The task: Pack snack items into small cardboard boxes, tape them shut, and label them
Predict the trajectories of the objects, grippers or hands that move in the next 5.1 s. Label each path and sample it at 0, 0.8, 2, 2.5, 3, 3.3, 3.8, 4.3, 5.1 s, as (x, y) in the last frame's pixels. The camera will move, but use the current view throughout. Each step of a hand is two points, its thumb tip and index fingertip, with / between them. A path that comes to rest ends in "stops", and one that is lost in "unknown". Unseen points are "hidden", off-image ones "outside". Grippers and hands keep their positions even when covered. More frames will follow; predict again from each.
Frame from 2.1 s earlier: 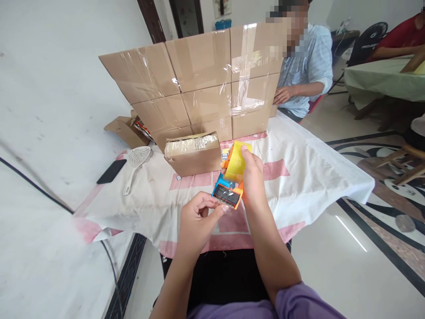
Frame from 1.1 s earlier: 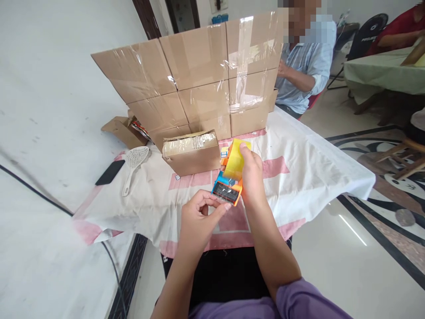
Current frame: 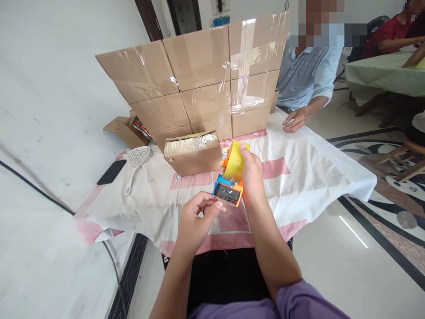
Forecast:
orange and blue tape dispenser with yellow roll: (233, 174) (235, 172) hidden (274, 149) stops
strip of clear tape: hidden hidden (195, 199) (184, 198) (184, 190) (177, 148) (171, 135) (173, 142) (169, 144)
left hand: (222, 201)/(219, 206) (228, 203)/(219, 202) (192, 195)/(194, 200) (183, 198)/(187, 199) (180, 194)/(180, 192) (159, 197)/(160, 199) (162, 181)/(164, 181) (166, 147)/(170, 142) (171, 157)/(174, 149)

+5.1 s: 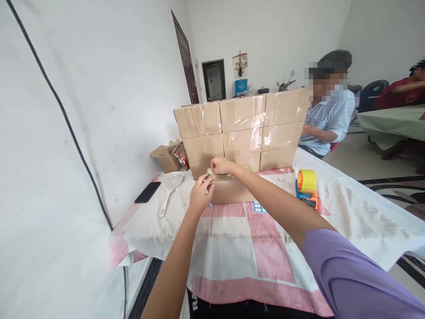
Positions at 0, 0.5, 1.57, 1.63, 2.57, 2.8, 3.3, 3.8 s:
left hand: (212, 186)/(214, 178) (209, 191)/(215, 179) (211, 189)/(214, 176) (209, 189)/(211, 175) (211, 204)/(205, 200) (211, 205)/(206, 204) (209, 204)/(204, 201) (197, 198)/(192, 196)
right hand: (210, 172)/(213, 171) (216, 171)/(220, 165) (278, 181)/(279, 183) (278, 181)/(279, 184) (277, 186)/(277, 185) stops

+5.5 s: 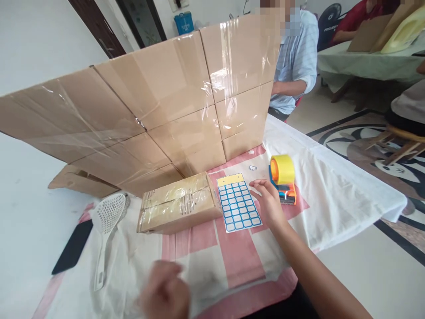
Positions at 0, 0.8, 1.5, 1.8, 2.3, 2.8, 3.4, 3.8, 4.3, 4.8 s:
sheet of blue-bordered labels: (238, 203) (239, 203) (246, 197) (246, 198) (243, 200) (245, 200) (247, 202) (244, 206) (237, 209) (238, 212)
left hand: (197, 261)/(200, 250) (245, 228)/(243, 210) (246, 198)/(233, 178) (248, 199)/(240, 183) (249, 201)/(251, 186) (249, 201)/(246, 187) (253, 202)/(244, 187) (257, 202)/(241, 189) (250, 200)/(245, 197) (248, 201)/(246, 201)
right hand: (255, 184)/(254, 184) (245, 194)/(242, 194) (248, 173)/(249, 182) (255, 174)/(252, 183) (251, 184)/(252, 194) (253, 179)/(247, 182) (250, 182)/(248, 185) (246, 195)/(253, 198) (250, 200)/(249, 197) (248, 201)/(251, 200)

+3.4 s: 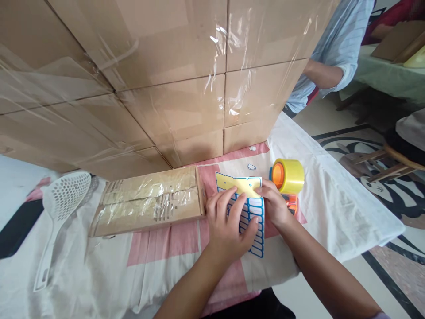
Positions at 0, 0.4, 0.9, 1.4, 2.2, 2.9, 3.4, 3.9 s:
sheet of blue-bordered labels: (242, 209) (238, 214) (229, 215) (229, 219) (230, 222) (236, 207) stops
small blue-bordered label sticker: hidden hidden hidden hidden hidden (230, 202) (226, 184) (212, 197)
left hand: (253, 215)/(245, 196) (258, 216)/(241, 198) (248, 211)/(243, 207) (245, 211)/(242, 211) (237, 214)/(239, 213) (227, 206)/(227, 194) (217, 234)/(219, 230) (93, 236)/(112, 200)
right hand: (253, 189)/(249, 192) (246, 205)/(253, 210) (248, 211)/(246, 205) (246, 212)/(249, 210) (244, 194)/(245, 194) (233, 207)/(232, 205) (232, 192)/(227, 186) (220, 197)/(215, 197)

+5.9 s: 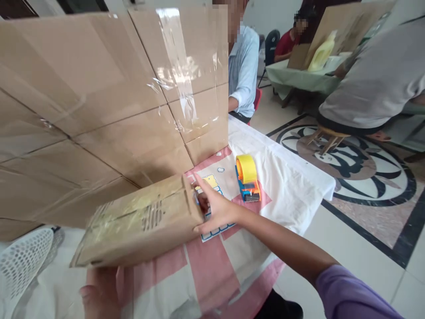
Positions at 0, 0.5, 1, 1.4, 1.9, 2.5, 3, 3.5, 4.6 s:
small taped cardboard box: (143, 223) (293, 135) (238, 124) stops
sheet of blue-bordered labels: (215, 208) (215, 208) (215, 208) (215, 208) (217, 197) (219, 195) stops
small white label scrap: (220, 169) (220, 169) (220, 169) (220, 169) (220, 169) (199, 186) (175, 206) (31, 242) hidden
left hand: (85, 282)/(111, 240) (94, 266)/(114, 242) (117, 259)/(113, 243) (118, 256)/(122, 244) (112, 263)/(121, 250) (128, 255)/(137, 245) (128, 256)/(133, 245) (35, 241)/(44, 237) outside
right hand: (194, 236)/(193, 173) (287, 163)/(321, 139) (242, 139)/(257, 130) (258, 233)/(251, 223) (215, 225)/(206, 212) (212, 187)/(215, 175) (183, 205)/(177, 205) (139, 264)/(129, 254) (143, 256)/(131, 250)

